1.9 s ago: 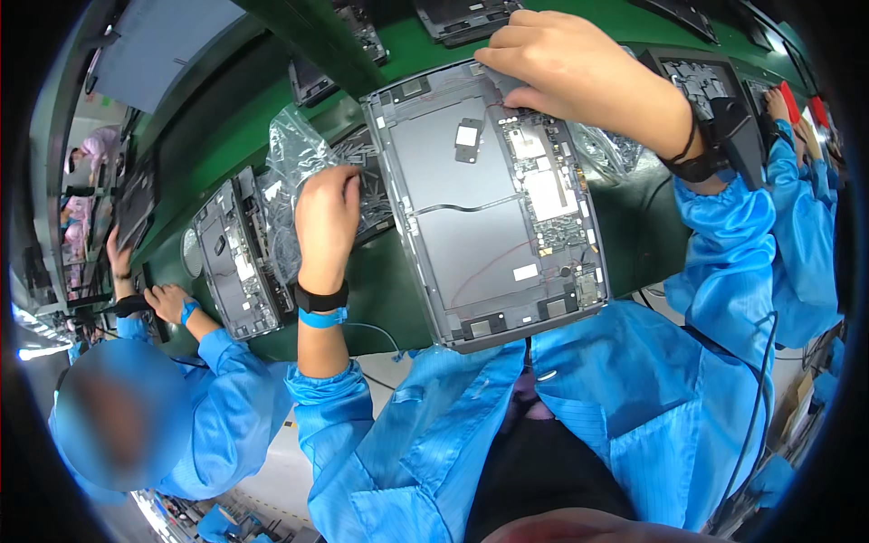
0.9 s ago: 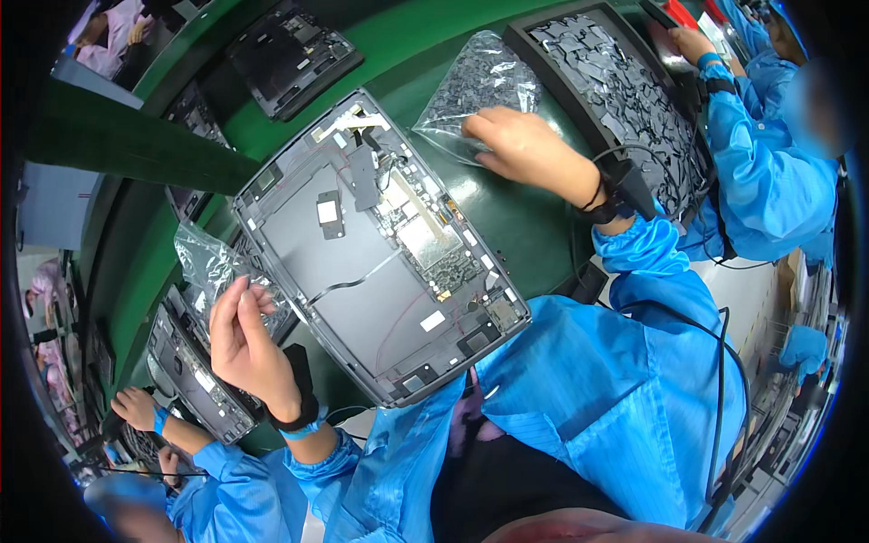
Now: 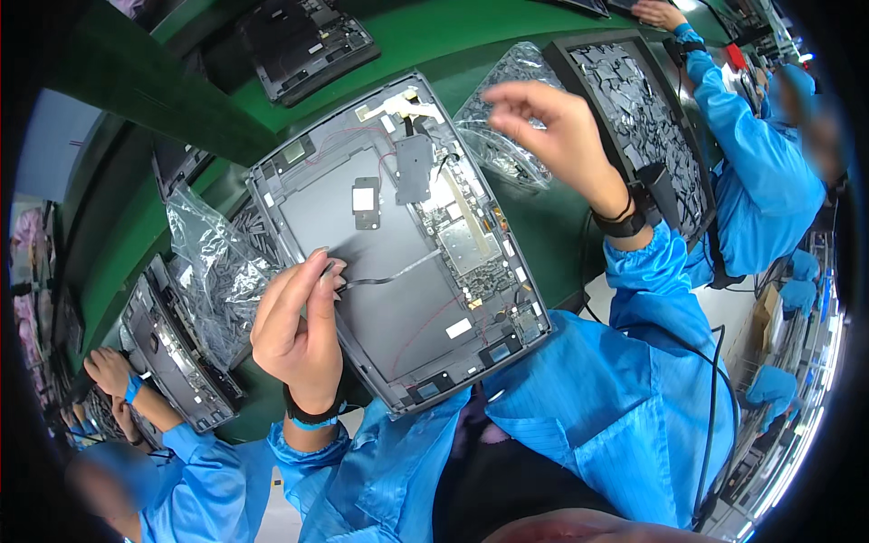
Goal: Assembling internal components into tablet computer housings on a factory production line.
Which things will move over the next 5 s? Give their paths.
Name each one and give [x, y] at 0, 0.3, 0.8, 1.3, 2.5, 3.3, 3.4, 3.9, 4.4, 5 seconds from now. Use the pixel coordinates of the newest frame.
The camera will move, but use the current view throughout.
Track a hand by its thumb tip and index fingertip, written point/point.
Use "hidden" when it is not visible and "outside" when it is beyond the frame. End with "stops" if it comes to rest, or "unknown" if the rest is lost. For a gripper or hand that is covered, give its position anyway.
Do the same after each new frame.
flat grey cover plate: [413, 168] [413, 168] [413, 168] [413, 168] [413, 168] [413, 168] [413, 168] [413, 168] [413, 168] [396, 158]
small dark button strip: [330, 265] [345, 262] [350, 261] [350, 258] [344, 176] [369, 97] [374, 94] [376, 91] [368, 89] hidden
left hand: [322, 279]/[317, 252] [330, 275]/[329, 251] [334, 277]/[332, 253] [342, 273]/[333, 252] [318, 186]/[299, 119] [357, 101]/[353, 95] [359, 99]/[352, 95] [365, 99]/[352, 97] [362, 99]/[349, 97] [360, 94]/[351, 95]
right hand: [494, 122]/[492, 109] [427, 75]/[425, 72] [434, 90]/[420, 77] [426, 82]/[414, 70] [375, 166]/[372, 152] [390, 81]/[385, 74] [392, 84]/[384, 76] [396, 82]/[390, 79] [384, 85]/[383, 79] [446, 210]/[419, 170]

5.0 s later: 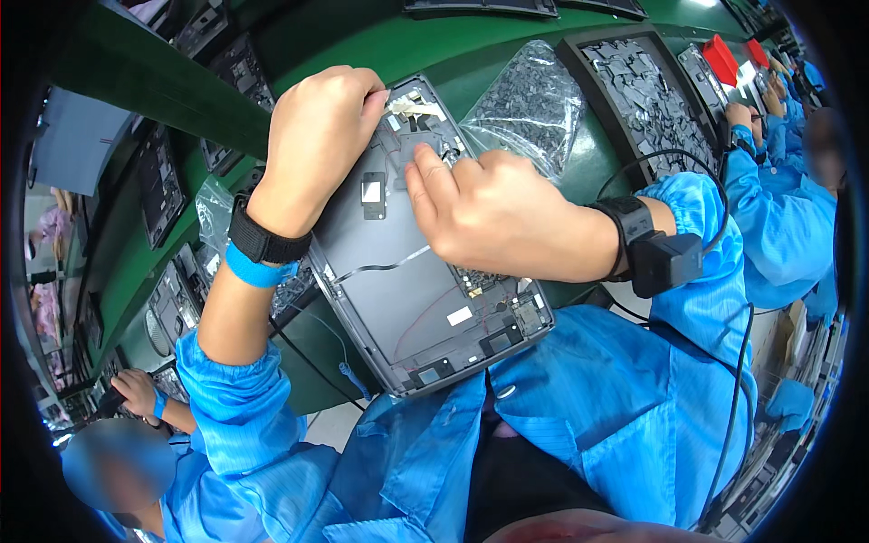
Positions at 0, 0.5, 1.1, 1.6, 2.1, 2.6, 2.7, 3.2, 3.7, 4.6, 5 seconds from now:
flat grey cover plate: [413, 155] [413, 100] [418, 101] [418, 104] [417, 105] [418, 103] [421, 101] [419, 111] [417, 108] [388, 118] [435, 130]
left hand: [379, 94]/[371, 95] [377, 99]/[374, 90] [382, 99]/[378, 93] [346, 259]/[317, 196] [346, 267]/[291, 224] [351, 271]/[300, 227] [353, 271]/[302, 226] [354, 275]/[303, 229] [360, 280]/[311, 227] [370, 144]/[377, 88] [351, 135]/[356, 119]
right hand: [461, 205]/[435, 167] [459, 140]/[430, 114] [453, 149]/[452, 137] [452, 112]/[454, 52] [417, 110]/[404, 110] [405, 122]/[398, 94] [410, 116]/[401, 93] [456, 116]/[418, 88] [466, 115]/[433, 104] [454, 153]/[428, 133] [489, 158]/[464, 146]

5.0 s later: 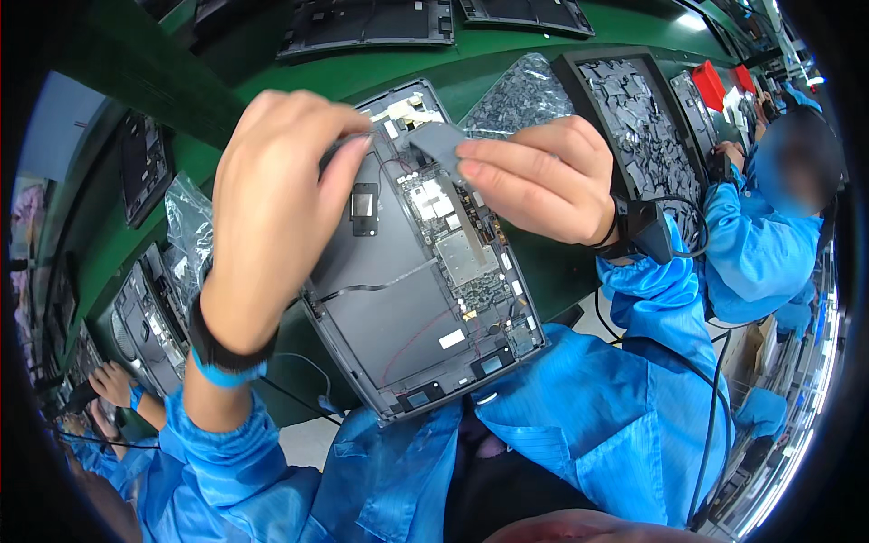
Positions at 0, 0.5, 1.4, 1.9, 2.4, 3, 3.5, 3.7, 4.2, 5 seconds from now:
grey tablet housing with circuit board: [414, 261] [414, 261] [414, 261] [414, 261] [414, 261] [425, 247] [411, 247] [410, 263] [578, 3] outside
grey tablet housing with circuit board: [367, 24] [367, 24] [367, 24] [367, 24] [367, 24] [367, 24] [367, 24] [367, 24] [367, 24] [246, 64]
flat grey cover plate: [440, 147] [408, 225] [419, 140] [430, 104] [424, 112] [432, 105] [433, 108] [433, 108] hidden hidden
left hand: [343, 142]/[351, 125] [388, 232]/[396, 195] [407, 113]/[406, 113] [386, 99]/[383, 83] [383, 101]/[383, 94] [332, 192]/[322, 132] [358, 336]/[314, 281] [363, 341]/[308, 281] [148, 153]/[170, 138] [204, 130]/[205, 118]
right hand: [487, 177]/[467, 165] [444, 147]/[438, 123] [477, 175]/[450, 152] [461, 154]/[451, 133] [463, 164]/[441, 137] [417, 115]/[402, 109] [508, 238]/[497, 169] [501, 276]/[503, 193] [632, 6]/outside outside

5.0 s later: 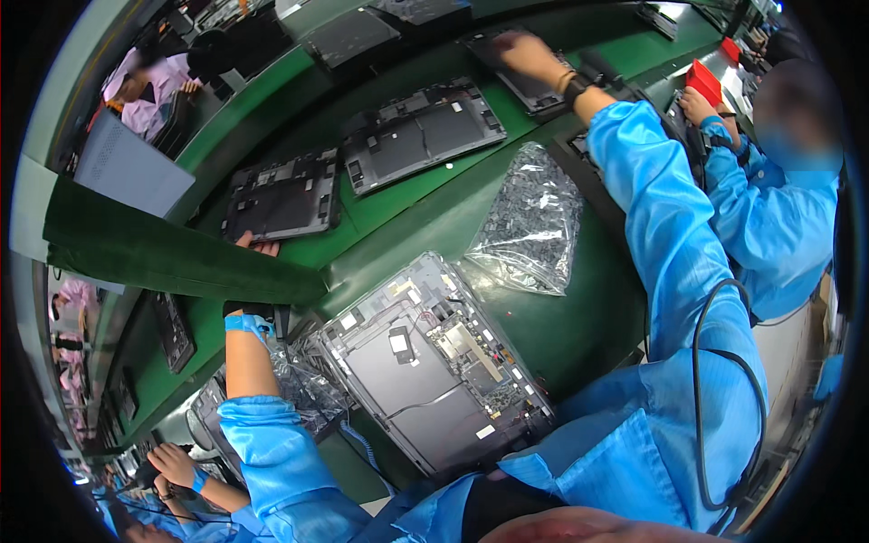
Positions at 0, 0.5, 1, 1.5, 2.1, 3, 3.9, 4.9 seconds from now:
grey tablet housing with circuit board: [523, 73] [563, 114] stops
grey tablet housing with circuit board: [281, 197] [153, 288] [396, 411] [427, 366] hidden hidden hidden hidden
grey tablet housing with circuit board and red wire: [422, 134] [414, 145] [433, 168] [510, 464] [456, 427] [439, 380] stops
left hand: [255, 247]/[254, 236] [131, 313]/[135, 305] [285, 419]/[295, 397] [348, 370]/[366, 344] [368, 408]/[355, 361] [420, 305]/[417, 261] [314, 440]/[299, 408] [334, 353]/[335, 342]
right hand: [497, 53]/[494, 40] [448, 82]/[454, 85] [504, 77]/[492, 76] [602, 411]/[584, 379] [591, 469]/[562, 472] [513, 270]/[514, 263] [582, 50]/[580, 52] [435, 227]/[430, 215]

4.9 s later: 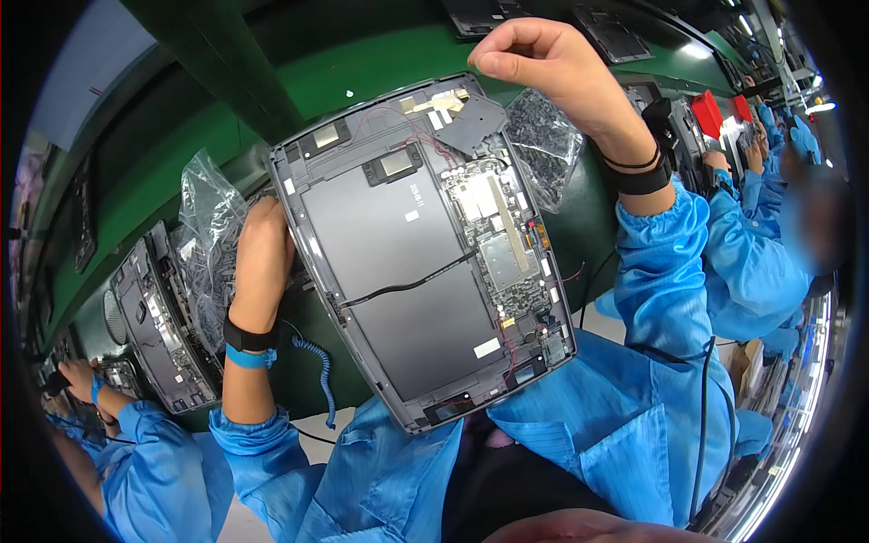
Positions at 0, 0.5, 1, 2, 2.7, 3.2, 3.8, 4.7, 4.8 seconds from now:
angular grey cover plate with pads: [470, 126] [465, 124] [467, 219] stops
small dark button strip: hidden hidden [269, 238] [388, 263] [405, 250] [405, 251] [407, 248] [395, 222] [391, 220]
left hand: [288, 228]/[293, 215] [273, 227]/[270, 220] [257, 246]/[254, 235] [379, 271]/[369, 254] [386, 262]/[375, 243] [390, 263]/[380, 244] [390, 263]/[383, 242] [368, 247]/[357, 207] [366, 245]/[353, 202]
right hand: [480, 66]/[471, 62] [533, 162]/[528, 159] [479, 71]/[476, 67] [465, 80]/[458, 69] [484, 74]/[461, 72] [479, 87]/[460, 73] [481, 90]/[463, 75] [492, 79]/[478, 55] [491, 85]/[478, 65]

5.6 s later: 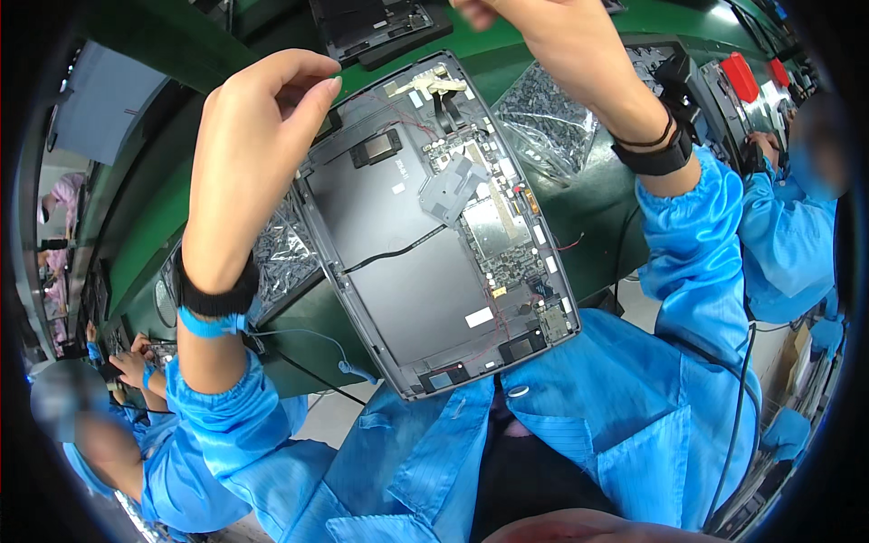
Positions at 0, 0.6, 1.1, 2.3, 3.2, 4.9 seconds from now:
small dark button strip: [335, 73] [408, 69] [419, 71] [434, 65] [427, 66] [429, 56]
left hand: [328, 82]/[325, 65] [383, 81]/[387, 68] [393, 84]/[397, 65] [416, 70]/[417, 56] [408, 70]/[410, 60] [417, 62]/[412, 53]
right hand: outside [459, 74]/[457, 62] [479, 76]/[468, 57] [464, 57]/[462, 58] unknown

